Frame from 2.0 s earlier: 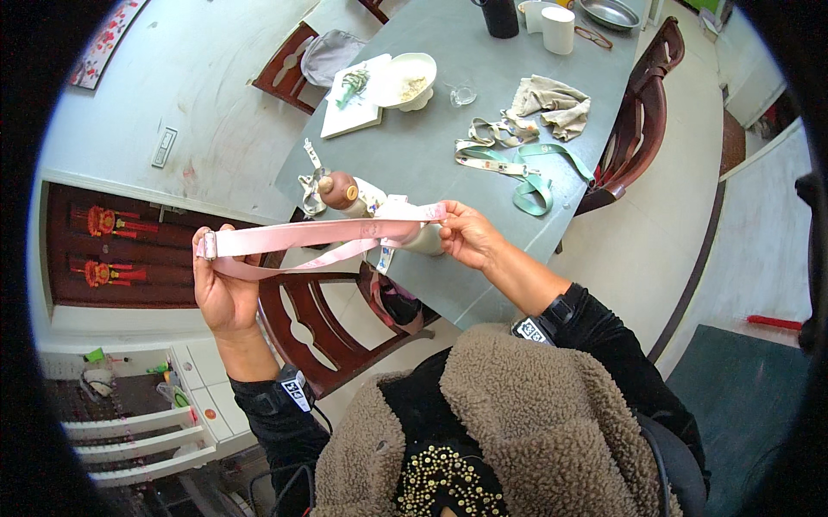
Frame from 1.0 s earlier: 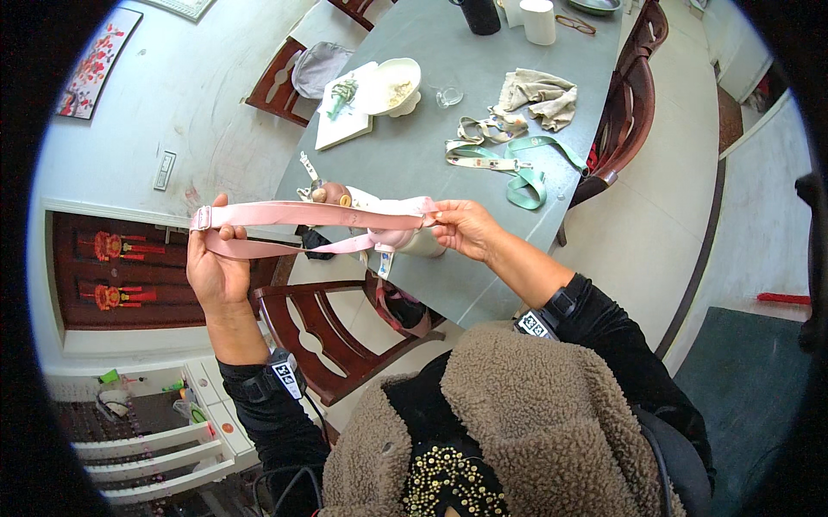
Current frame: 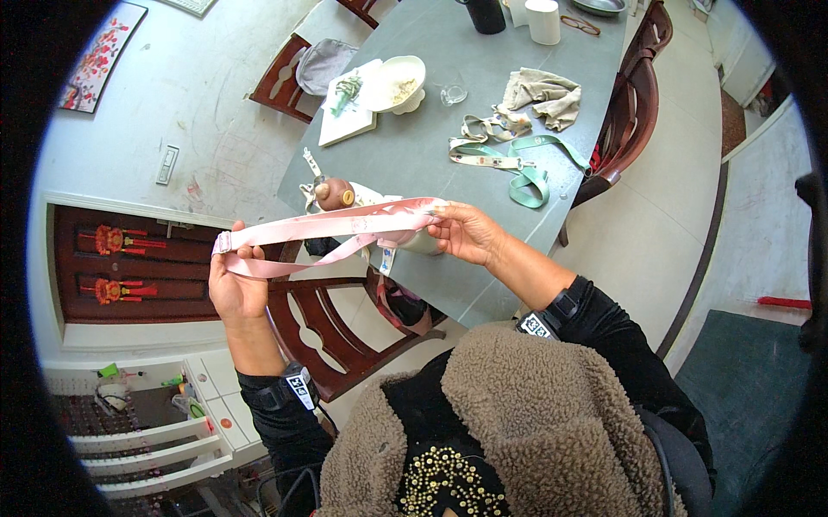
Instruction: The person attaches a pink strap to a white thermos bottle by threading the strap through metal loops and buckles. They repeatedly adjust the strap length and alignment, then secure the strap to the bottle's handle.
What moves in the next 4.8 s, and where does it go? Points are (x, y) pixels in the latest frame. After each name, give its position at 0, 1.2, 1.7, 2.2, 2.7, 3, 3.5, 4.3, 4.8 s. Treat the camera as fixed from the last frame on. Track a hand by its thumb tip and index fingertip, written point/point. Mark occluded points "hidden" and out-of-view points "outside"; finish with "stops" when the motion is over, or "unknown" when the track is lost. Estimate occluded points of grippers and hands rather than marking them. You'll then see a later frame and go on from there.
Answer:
pink strap with metal buckle: (323, 226) (307, 219) (306, 224) (305, 226) (298, 210) (300, 218) (304, 226) (311, 228) (303, 229)
left hand: (217, 245)/(237, 222) (199, 236)/(210, 219) (190, 267)/(191, 238) (187, 257)/(191, 233) (212, 240)/(212, 221) (208, 253)/(210, 233) (205, 263)/(211, 243) (206, 264)/(210, 249) (199, 277)/(201, 258)
right hand: (437, 202)/(432, 209) (424, 225)/(429, 217) (436, 223)/(438, 198) (441, 238)/(448, 230) (423, 236)/(407, 199) (435, 226)/(420, 211) (439, 224)/(433, 217) (434, 209)/(445, 204) (428, 224)/(422, 216)

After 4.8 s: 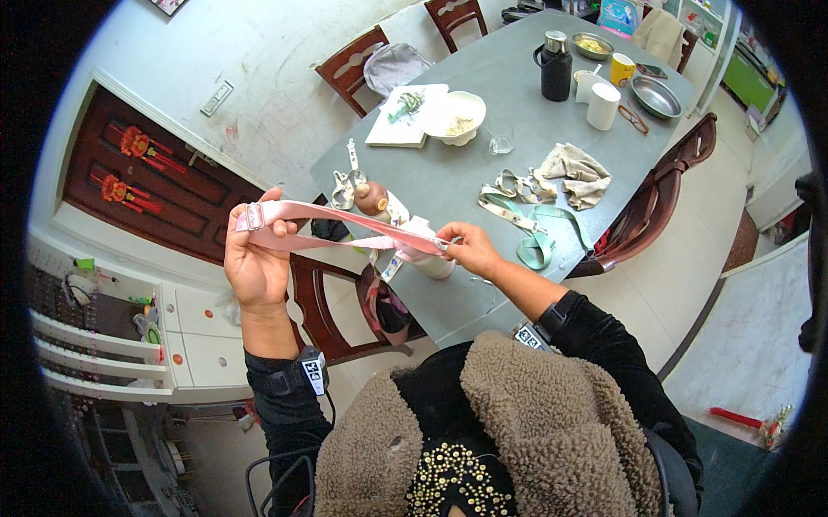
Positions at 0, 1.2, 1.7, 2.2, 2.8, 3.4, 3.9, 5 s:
pink strap with metal buckle: (342, 217) (337, 211) (355, 215) (360, 204) (360, 208) (357, 173) (348, 177) (377, 208)
white thermos bottle with pink lid: (427, 256) (424, 259) (441, 267) stops
left hand: (242, 222)/(251, 206) (256, 208)/(250, 196) (261, 211)/(255, 192) (277, 198)/(279, 192) (281, 191)/(307, 204) (265, 194)/(273, 151) (274, 202)/(270, 161) (332, 223)/(330, 187)
right hand: (441, 251)/(439, 242) (444, 256)/(445, 243) (467, 247)/(463, 243) (465, 246)/(463, 243) (462, 246)/(465, 243) (460, 248)/(462, 241) (423, 261)/(416, 224) (473, 212)/(469, 222)

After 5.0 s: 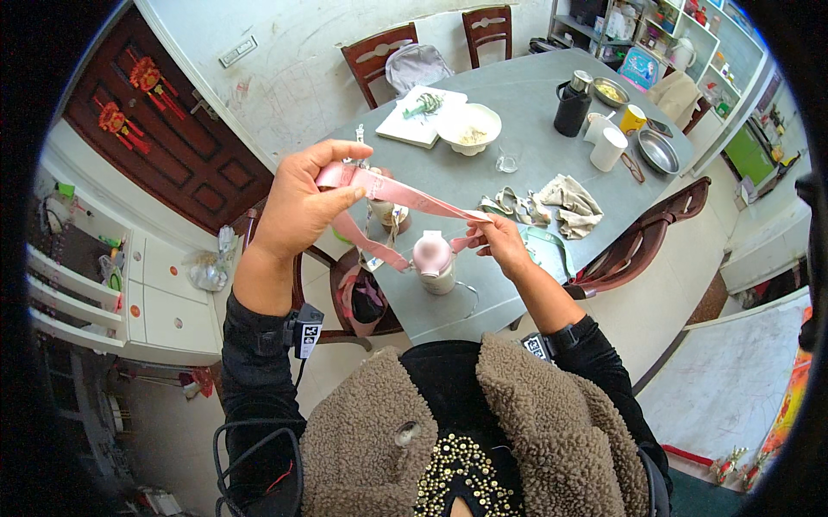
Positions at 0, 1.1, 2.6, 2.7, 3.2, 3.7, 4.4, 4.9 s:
pink strap with metal buckle: (395, 193) (381, 156) (368, 199) (366, 200) (367, 196) (382, 201) (381, 194) (390, 178)
left hand: (361, 193)/(367, 157) (313, 114)/(324, 129) (304, 171)/(309, 178) (300, 173)/(307, 172) (304, 174)/(309, 175) (327, 166)/(331, 173) (313, 149)/(319, 148) (320, 145)/(317, 149)
right hand: (477, 219)/(469, 227) (447, 258)/(451, 238) (454, 236)/(446, 233) (453, 239)/(443, 234) (453, 232)/(450, 237) (453, 245)/(456, 243) (458, 246)/(454, 258) (460, 233)/(472, 222)

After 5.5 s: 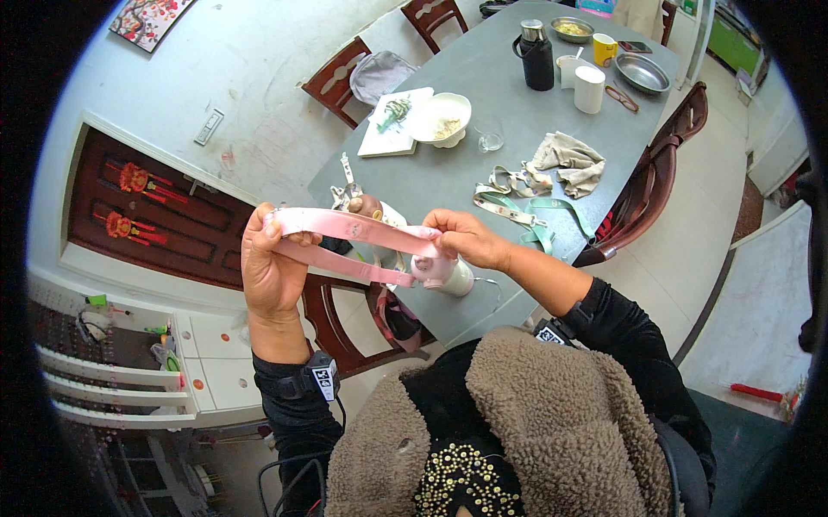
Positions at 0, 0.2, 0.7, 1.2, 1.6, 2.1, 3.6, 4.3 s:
right hand: (433, 247)/(423, 240) (435, 250)/(431, 239) (453, 242)/(457, 243) (455, 248)/(461, 240) (457, 251)/(462, 243) (455, 246)/(460, 252) (457, 255)/(438, 245) (463, 261)/(460, 248)

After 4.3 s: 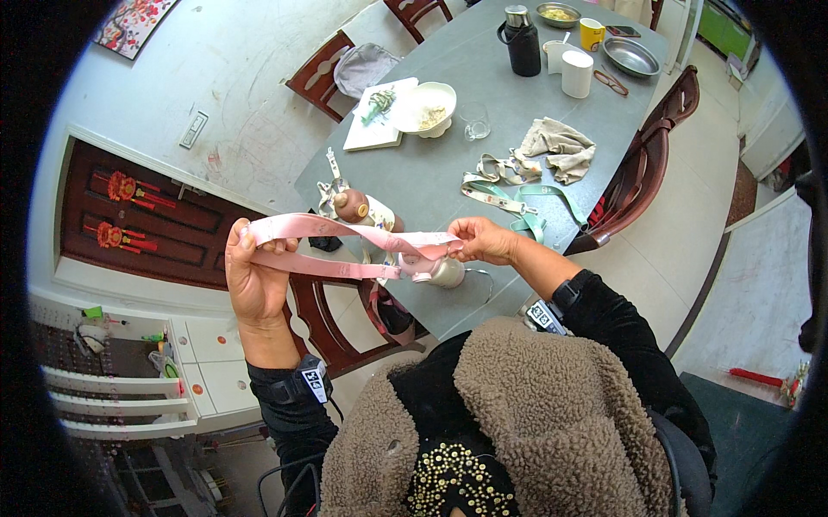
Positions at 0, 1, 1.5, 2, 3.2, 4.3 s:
pink strap with metal buckle: (336, 230) (335, 235) (331, 235) (322, 229) (306, 226) (352, 217)
left hand: (248, 234)/(250, 236) (247, 238)/(241, 244) (242, 249)/(234, 253) (239, 236)/(233, 238) (310, 228)/(275, 238) (316, 230)/(308, 242)
right hand: (453, 252)/(449, 239) (451, 234)/(456, 231) (445, 236)/(443, 230) (419, 244)/(414, 244) (307, 240)/(309, 198) (391, 216)/(398, 204)

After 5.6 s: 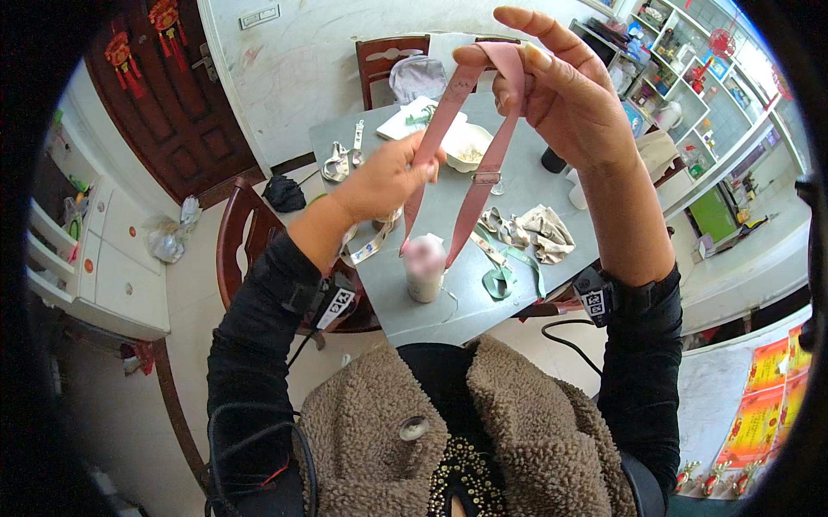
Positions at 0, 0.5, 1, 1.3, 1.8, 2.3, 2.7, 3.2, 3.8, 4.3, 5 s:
pink strap with metal buckle: (494, 65) (472, 94) (471, 109) (453, 120) (413, 123) (424, 114) (463, 203) (453, 206) (446, 206) (458, 215) (459, 207)
left hand: (437, 174)/(444, 159) (430, 225)/(426, 218) (457, 117)/(452, 127) (432, 68)/(417, 92) (388, 53)/(392, 50) (388, 89)/(391, 64) (463, 201)/(472, 167) (464, 217)/(460, 196) (449, 201)/(451, 189) (451, 186)/(449, 183) (454, 179)/(452, 177)
right hand: (539, 49)/(503, 11) (522, 75)/(499, 31) (491, 128)/(491, 102) (491, 158)/(489, 159) (460, 239)/(446, 222) (463, 205)/(457, 185) (464, 213)/(462, 188) (464, 219)/(474, 216) (455, 224)/(458, 218) (466, 206)/(439, 210) (464, 209)/(449, 210)

